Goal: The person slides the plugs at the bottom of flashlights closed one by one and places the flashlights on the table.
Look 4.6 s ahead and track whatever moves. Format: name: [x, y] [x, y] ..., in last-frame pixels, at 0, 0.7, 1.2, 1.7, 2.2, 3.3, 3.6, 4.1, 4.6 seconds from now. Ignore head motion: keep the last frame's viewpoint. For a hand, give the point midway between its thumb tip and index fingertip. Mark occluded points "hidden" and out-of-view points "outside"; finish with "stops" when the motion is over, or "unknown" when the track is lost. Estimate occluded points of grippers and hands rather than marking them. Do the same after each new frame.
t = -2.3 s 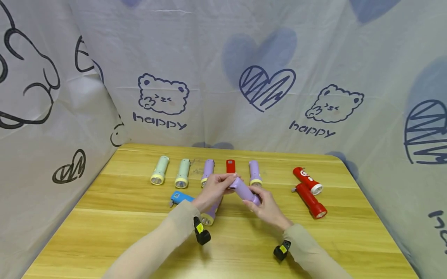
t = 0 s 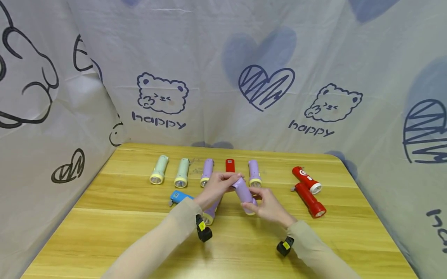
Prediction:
purple flashlight with yellow rim: [245, 195] [247, 193] [251, 188] [258, 184] [267, 180] [279, 171] [281, 168] [283, 161] [284, 159]
left hand: [240, 174] [242, 172] [241, 167] [244, 167] [249, 170] [252, 175] stops
right hand: [238, 194] [241, 193] [246, 190] [253, 185] [261, 182] [273, 172] [275, 169] [277, 163] [277, 160]

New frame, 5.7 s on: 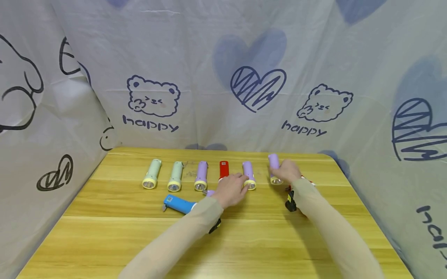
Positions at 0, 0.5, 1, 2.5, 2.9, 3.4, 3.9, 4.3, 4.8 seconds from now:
left hand: [246, 180] [246, 182] [246, 182] [251, 182] [256, 186] [266, 197] [273, 205] [276, 207] [276, 208]
right hand: [270, 170] [270, 175] [270, 177] [291, 161] [295, 175] [298, 190] [296, 195] [296, 195] [298, 202]

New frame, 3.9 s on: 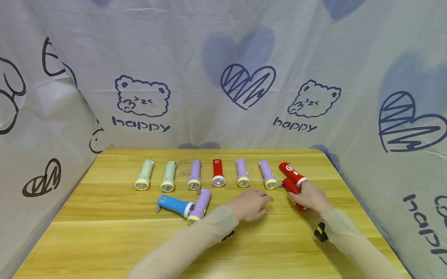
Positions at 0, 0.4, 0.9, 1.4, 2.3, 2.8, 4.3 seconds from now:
plain all-red flashlight: [296, 195] [296, 195] [297, 197] [297, 199] [289, 190] [272, 185] [235, 184]
left hand: [267, 201] [269, 203] [269, 204] [268, 204] [261, 198] [246, 185] [225, 165]
right hand: [289, 190] [289, 191] [291, 197] [290, 199] [279, 186] [263, 182] [228, 186]

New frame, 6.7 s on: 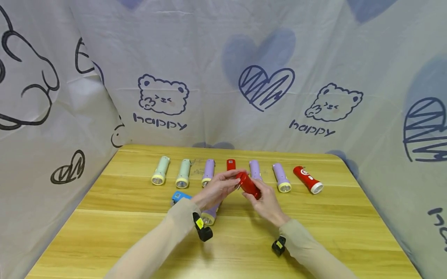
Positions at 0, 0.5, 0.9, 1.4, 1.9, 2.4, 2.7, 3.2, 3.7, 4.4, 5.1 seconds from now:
plain all-red flashlight: [249, 186] [249, 186] [247, 187] [248, 188] [247, 192] [247, 195] [248, 197] [250, 198] [258, 198] [275, 193] [293, 192]
left hand: [240, 173] [241, 174] [241, 171] [241, 171] [241, 174] [240, 174] [240, 173] [244, 174] [248, 171] [253, 177] [260, 183]
right hand: [242, 184] [241, 185] [240, 185] [241, 186] [241, 190] [240, 194] [241, 197] [242, 198] [250, 196] [266, 191] [283, 189]

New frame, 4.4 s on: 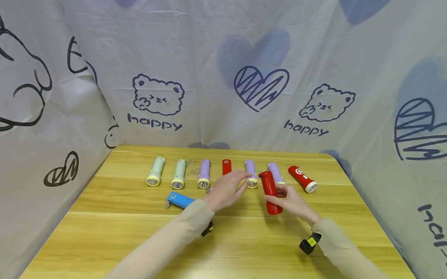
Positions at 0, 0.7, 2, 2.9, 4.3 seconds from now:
plain all-red flashlight: [271, 192] [288, 191] [293, 212] [291, 217] [290, 220]
left hand: [248, 177] [255, 183] [259, 193] stops
right hand: [262, 191] [279, 189] [286, 212] [285, 212] [284, 216]

